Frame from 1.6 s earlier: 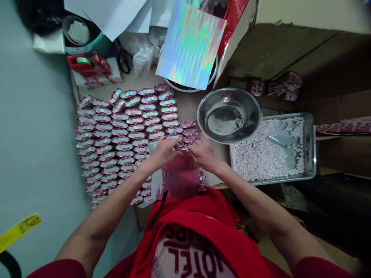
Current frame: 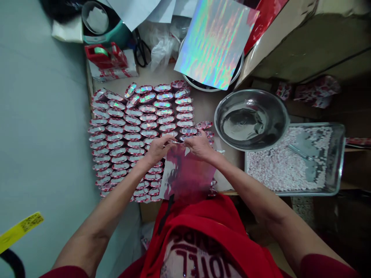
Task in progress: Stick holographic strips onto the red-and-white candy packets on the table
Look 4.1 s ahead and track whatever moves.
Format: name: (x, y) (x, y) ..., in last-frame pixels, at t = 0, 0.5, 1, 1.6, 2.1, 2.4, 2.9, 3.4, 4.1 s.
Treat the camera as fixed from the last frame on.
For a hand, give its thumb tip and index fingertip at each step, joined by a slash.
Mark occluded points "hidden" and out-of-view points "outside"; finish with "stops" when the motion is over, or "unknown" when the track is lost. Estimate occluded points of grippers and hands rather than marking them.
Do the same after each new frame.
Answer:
reflective holographic sticker sheet: (187, 172) (193, 169) (189, 163) (187, 162) (187, 161) (162, 158) (163, 152) stops
small holographic strip: hidden hidden hidden hidden (165, 136) (177, 118) (195, 95) (201, 83) (182, 86)
left hand: (175, 145)/(175, 141) (175, 136)/(170, 137) (170, 130)/(168, 133) (167, 131)/(165, 135) (165, 130)/(165, 133) (141, 125)/(143, 123) (193, 86)/(189, 82) (210, 86)/(202, 85) (177, 87)/(177, 92)
right hand: (187, 144)/(185, 147) (184, 136)/(185, 138) (187, 124)/(186, 122) (166, 136)/(164, 135) (170, 142)/(169, 144) (183, 117)/(187, 121) (202, 88)/(207, 91) (203, 72)/(209, 79) (186, 80)/(192, 85)

